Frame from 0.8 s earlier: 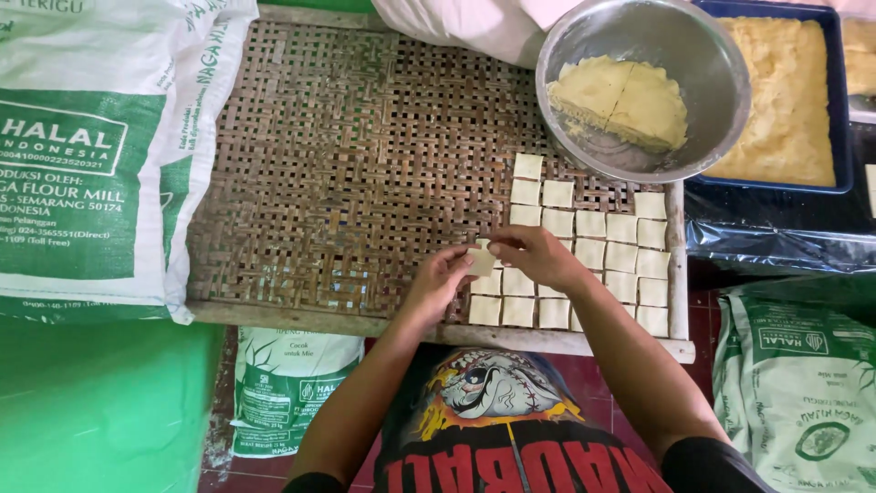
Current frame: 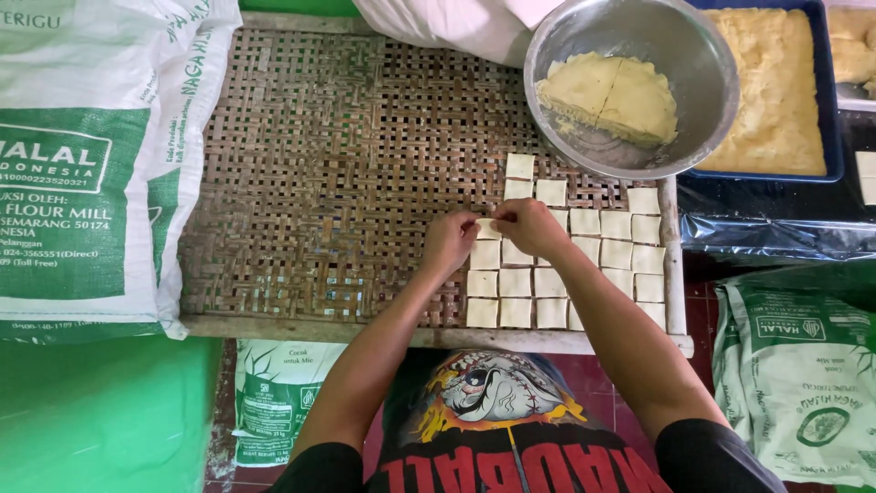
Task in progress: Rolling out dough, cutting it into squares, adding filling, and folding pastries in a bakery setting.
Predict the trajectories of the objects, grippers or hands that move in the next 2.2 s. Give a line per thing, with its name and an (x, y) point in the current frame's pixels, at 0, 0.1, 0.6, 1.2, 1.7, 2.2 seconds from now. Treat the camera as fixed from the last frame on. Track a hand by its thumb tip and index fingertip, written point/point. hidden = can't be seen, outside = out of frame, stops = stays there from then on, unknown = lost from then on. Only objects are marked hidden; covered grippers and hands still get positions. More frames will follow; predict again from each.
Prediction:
left hand: (479, 231)/(480, 223) (476, 229)/(477, 220) (470, 231)/(475, 220) (459, 245)/(476, 218) (654, 359)/(661, 343) (841, 348)/(870, 343)
right hand: (499, 226)/(494, 220) (498, 226)/(494, 220) (512, 224)/(504, 208) (574, 339)/(570, 326) (744, 414)/(738, 399) (860, 373)/(851, 361)

